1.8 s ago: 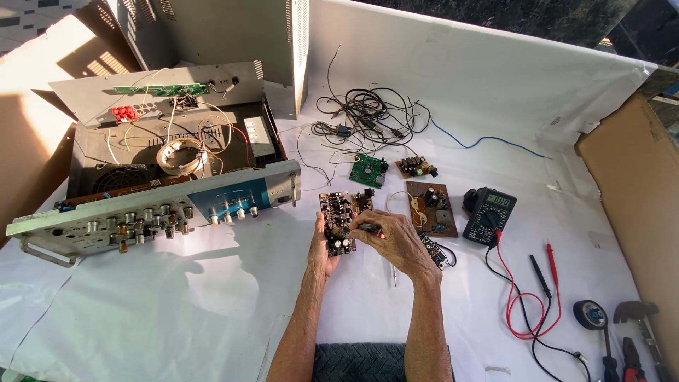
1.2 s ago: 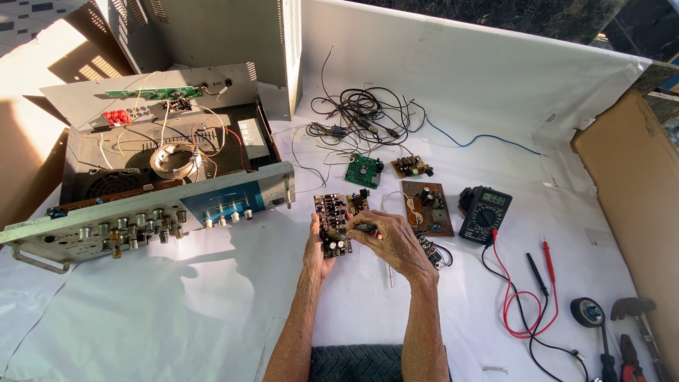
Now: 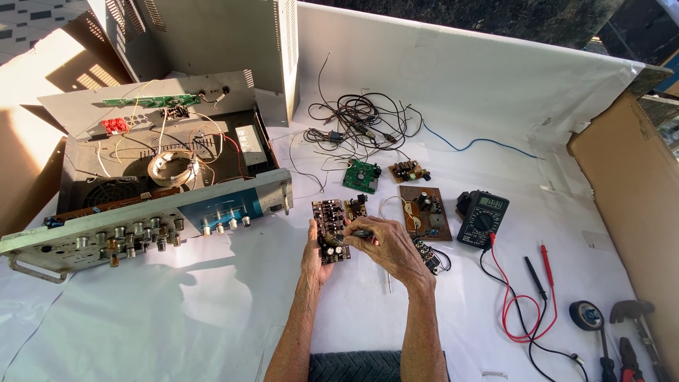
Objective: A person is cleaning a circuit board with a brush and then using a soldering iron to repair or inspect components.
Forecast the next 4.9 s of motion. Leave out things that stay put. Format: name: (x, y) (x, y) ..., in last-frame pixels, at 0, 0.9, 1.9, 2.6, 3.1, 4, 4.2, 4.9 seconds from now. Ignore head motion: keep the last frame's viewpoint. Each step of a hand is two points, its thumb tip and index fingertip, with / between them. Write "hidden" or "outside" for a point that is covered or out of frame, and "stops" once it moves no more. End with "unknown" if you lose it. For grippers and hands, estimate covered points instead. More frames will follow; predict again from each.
small paintbrush with dark handle: (349, 237) (353, 235) (354, 238) (346, 238) (347, 241) (365, 231) stops
right hand: (343, 234)/(345, 236) (346, 233)/(348, 234) (346, 235)/(350, 238) (340, 239)/(343, 241) (338, 241)/(338, 243) (352, 223)/(357, 235) (350, 225)/(355, 237) (348, 229)/(351, 235)

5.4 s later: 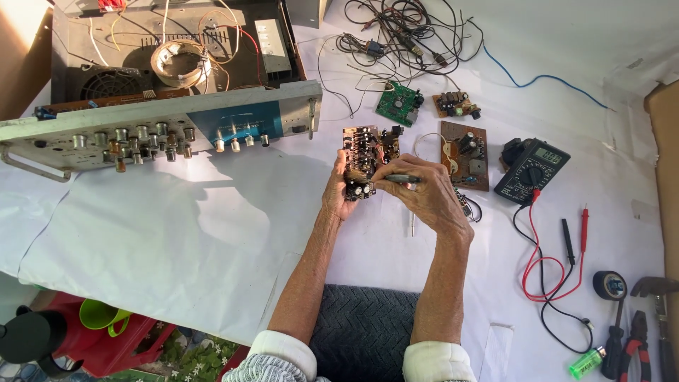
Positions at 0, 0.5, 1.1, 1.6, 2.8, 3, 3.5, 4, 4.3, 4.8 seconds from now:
small paintbrush with dark handle: (385, 177) (387, 174) (397, 157) (400, 156) (403, 181) (404, 181) (403, 180) (408, 181) (423, 175) (410, 173)
left hand: (342, 148)/(369, 141) (340, 153)/(357, 142) (344, 153)/(361, 144) (341, 152)/(365, 145) (332, 148)/(371, 145) (327, 147)/(368, 144) (329, 150)/(365, 143) (332, 150)/(354, 135) (346, 155)/(346, 136) (359, 159)/(352, 144)
right hand: (376, 178)/(376, 180) (374, 170)/(374, 172) (384, 150)/(381, 153) (399, 140)/(393, 153) (393, 186)/(394, 187) (388, 185)/(390, 186) (394, 173)/(397, 183) (397, 174)/(403, 185) (415, 164)/(419, 176) (396, 163)/(400, 174)

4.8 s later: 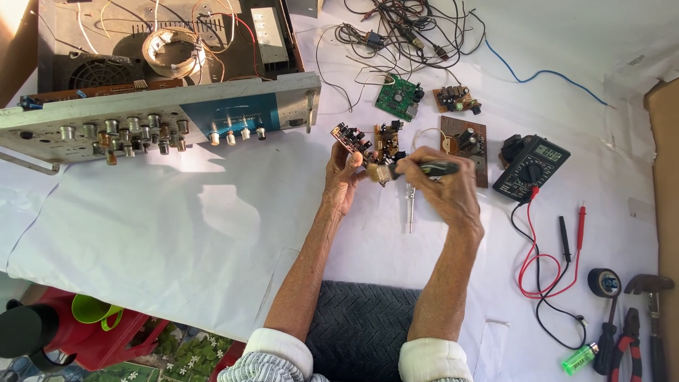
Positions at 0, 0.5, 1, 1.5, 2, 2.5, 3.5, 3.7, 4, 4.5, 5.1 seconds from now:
small paintbrush with dark handle: (412, 170) (412, 166) (444, 165) (436, 165) (424, 168) (416, 166) (474, 148) (477, 149) (489, 150) (504, 185) (479, 215)
left hand: (359, 155)/(351, 139) (361, 153)/(350, 137) (357, 153)/(350, 139) (341, 147)/(356, 136) (332, 145)/(363, 134) (337, 144)/(369, 134) (327, 144)/(354, 132) stops
right hand: (398, 160)/(401, 170) (400, 156)/(402, 169) (425, 154)/(424, 168) (421, 148)/(421, 165) (403, 154)/(405, 171) (400, 156)/(403, 168) (444, 153)/(443, 150) (448, 148)/(445, 144) (463, 149)/(458, 145) (481, 187)/(479, 184) (477, 239)/(465, 210)

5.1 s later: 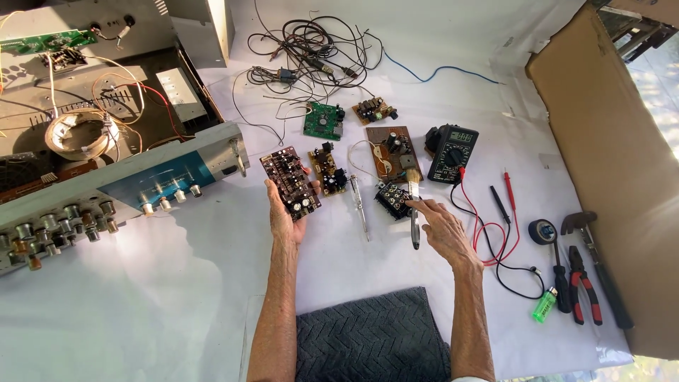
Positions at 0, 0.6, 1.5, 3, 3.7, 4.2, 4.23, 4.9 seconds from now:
dark brown circuit board with capacitors: (291, 183) (291, 183) (303, 185) (311, 190) (315, 194) (319, 204) (319, 204) (325, 204)
clear tester screwdriver: (360, 206) (360, 206) (336, 163) (353, 149) (370, 150) (376, 158) stops
left hand: (266, 179)/(292, 165) (268, 178)/(297, 165) (277, 178)/(313, 166) (287, 179)/(324, 171) (293, 183)/(328, 175) (299, 192)/(333, 183) (300, 193)/(333, 183) (311, 195)/(336, 180)
right hand: (425, 229)/(407, 206) (352, 198)/(357, 176) (341, 152)/(349, 142) (354, 148)/(362, 137) (366, 150)/(378, 138) (372, 157)/(384, 142) (372, 157)/(384, 142) (373, 152)/(386, 142)

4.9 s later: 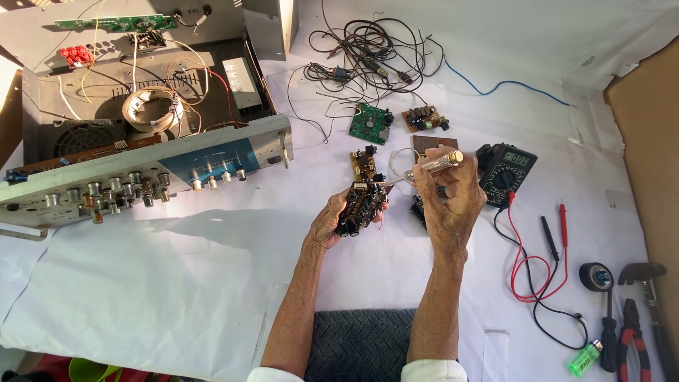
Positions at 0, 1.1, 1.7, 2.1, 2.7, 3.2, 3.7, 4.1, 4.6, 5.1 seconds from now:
dark brown circuit board with capacitors: (361, 208) (362, 203) (362, 197) (359, 196) (357, 193) (354, 193) (356, 191) (353, 191) (350, 191) (347, 191)
clear tester screwdriver: (426, 169) (425, 160) (405, 161) (390, 164) (380, 165) (378, 167) (380, 169) (382, 167) stops
left hand: (348, 196)/(375, 185) (349, 188)/(375, 174) (345, 181)/(369, 172) (343, 179)/(368, 173) (338, 177)/(368, 177) (334, 175)/(367, 180) (332, 172)/(368, 181) (331, 172)/(367, 180) (328, 173)/(366, 178) (326, 175)/(363, 176)
right hand: (418, 163)/(433, 155) (416, 156)/(431, 155) (399, 159)/(412, 153) (381, 164)/(390, 154) (372, 168)/(379, 159) (369, 170)/(378, 162) (371, 171)/(381, 162) (375, 170)/(385, 162) stops

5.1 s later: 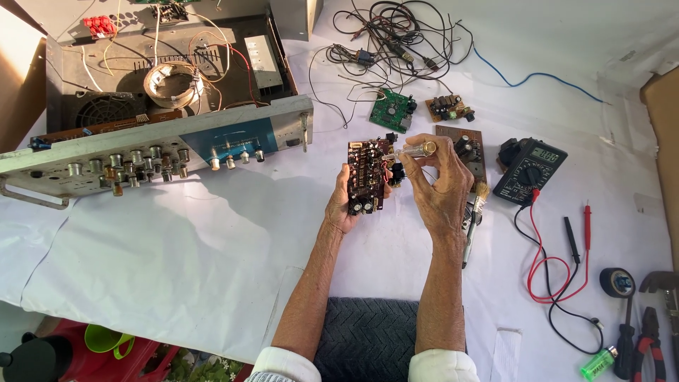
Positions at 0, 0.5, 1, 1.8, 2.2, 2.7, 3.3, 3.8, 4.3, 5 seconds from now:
clear tester screwdriver: (411, 152) (400, 154) (396, 161) (406, 159) (412, 156) (403, 154) (406, 155) (405, 154) (411, 141) (395, 162)
left hand: (346, 160)/(383, 163) (344, 160)/(382, 162) (345, 160)/(381, 162) (341, 160)/(380, 161) (342, 160)/(378, 160) (348, 164)/(373, 153) stops
right hand: (402, 152)/(410, 145) (392, 157)/(395, 147) (392, 161)/(390, 154) (401, 159)/(400, 153) (405, 156)/(406, 150) (397, 153)/(395, 144) (400, 156)/(399, 150) (399, 156)/(399, 149) (401, 156)/(399, 141) (380, 175)/(392, 176)

